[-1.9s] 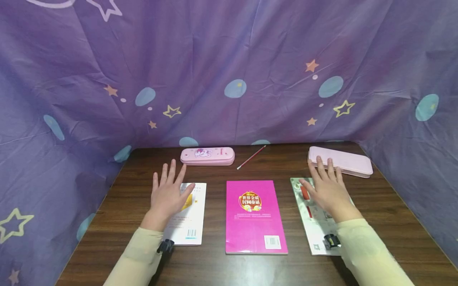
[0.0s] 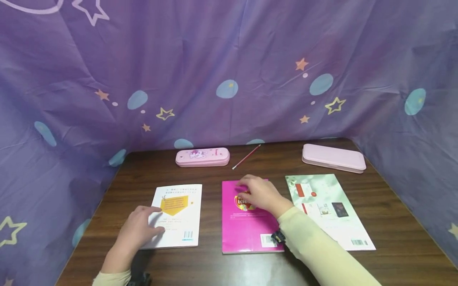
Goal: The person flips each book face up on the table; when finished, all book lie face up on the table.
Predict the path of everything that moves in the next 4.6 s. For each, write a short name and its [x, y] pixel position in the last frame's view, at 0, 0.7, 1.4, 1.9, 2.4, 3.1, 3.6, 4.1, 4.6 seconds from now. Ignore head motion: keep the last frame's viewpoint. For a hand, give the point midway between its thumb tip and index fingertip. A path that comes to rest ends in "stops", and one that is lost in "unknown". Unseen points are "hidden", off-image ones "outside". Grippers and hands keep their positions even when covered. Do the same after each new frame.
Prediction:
white book with orange bear cover: [174, 214] [174, 214] [174, 214] [174, 214] [175, 213] [173, 214] [170, 210] [170, 196] [163, 191]
left hand: [171, 218] [162, 232] [157, 236] [156, 236] [156, 236] [156, 237] [154, 233] [147, 221] [137, 210]
right hand: [243, 188] [225, 189] [210, 187] [203, 188] [205, 189] [206, 190] [206, 188] [206, 182] [205, 174]

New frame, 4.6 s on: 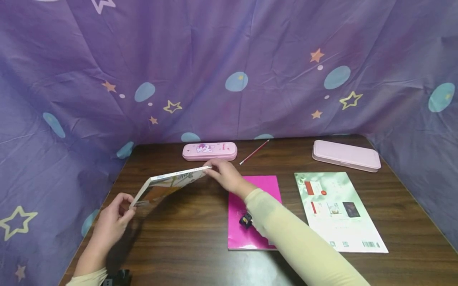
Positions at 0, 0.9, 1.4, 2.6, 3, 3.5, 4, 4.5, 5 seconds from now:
white book with orange bear cover: [169, 186] [167, 180] [171, 191] [180, 207] stops
left hand: [144, 204] [135, 190] [142, 199] [156, 221] [157, 221] [159, 209] [166, 190] stops
right hand: [212, 169] [210, 164] [211, 173] [214, 189] [214, 190] [212, 202] [210, 220] [210, 230] [212, 227]

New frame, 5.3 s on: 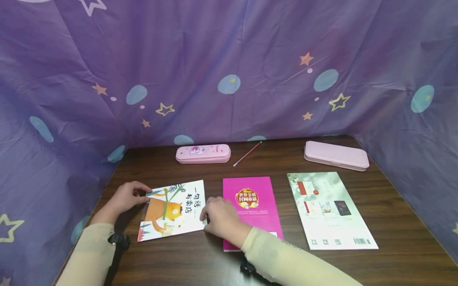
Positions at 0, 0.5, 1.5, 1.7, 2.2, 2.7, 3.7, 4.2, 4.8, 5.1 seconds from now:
left hand: [159, 194] [155, 199] [150, 217] [149, 220] [149, 229] [154, 234] [178, 193] [202, 188] [220, 208] [226, 220]
right hand: [211, 223] [213, 215] [214, 201] [213, 198] [211, 190] [208, 184] [237, 190] [250, 191] [269, 182] [272, 181]

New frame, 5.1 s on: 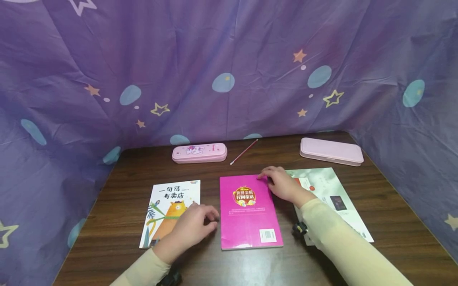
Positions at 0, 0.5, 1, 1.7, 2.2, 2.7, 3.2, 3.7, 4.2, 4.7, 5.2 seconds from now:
magenta book: [248, 210] [248, 210] [248, 209] [247, 211] [247, 207] [247, 195] [247, 188] [248, 183] [248, 184] [249, 193] [252, 206]
left hand: [224, 218] [232, 233] [232, 240] [231, 240] [228, 232] [226, 219] [224, 214] [222, 210] [223, 209] [225, 216] [233, 234]
right hand: [268, 178] [270, 180] [270, 179] [271, 180] [276, 178] [281, 167] [282, 159] [282, 157] [278, 159] [279, 168] [273, 175]

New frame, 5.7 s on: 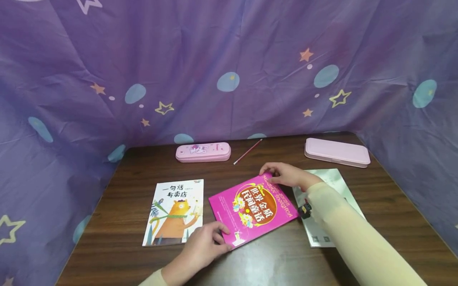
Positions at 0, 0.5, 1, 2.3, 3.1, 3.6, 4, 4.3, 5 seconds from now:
left hand: [237, 239] [240, 241] [238, 235] [222, 204] [223, 216] [226, 227] [231, 232] [233, 233] [237, 231]
right hand: [270, 177] [268, 179] [274, 183] [295, 208] [290, 195] [285, 188] [280, 182] stops

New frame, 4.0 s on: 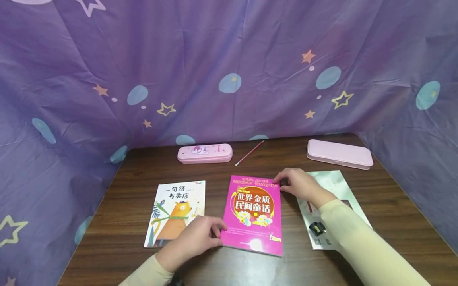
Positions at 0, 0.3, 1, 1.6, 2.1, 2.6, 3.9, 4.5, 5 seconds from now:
pale green and white magazine: [332, 208] [332, 208] [332, 208] [332, 208] [332, 208] [332, 208] [334, 210] [333, 208] [328, 198]
left hand: [232, 234] [235, 235] [239, 232] [277, 229] [297, 230] [312, 236] [318, 238] [314, 238] [309, 228]
right hand: [282, 184] [278, 180] [282, 181] [328, 181] [346, 182] [346, 182] [351, 183] [353, 180] [357, 171]

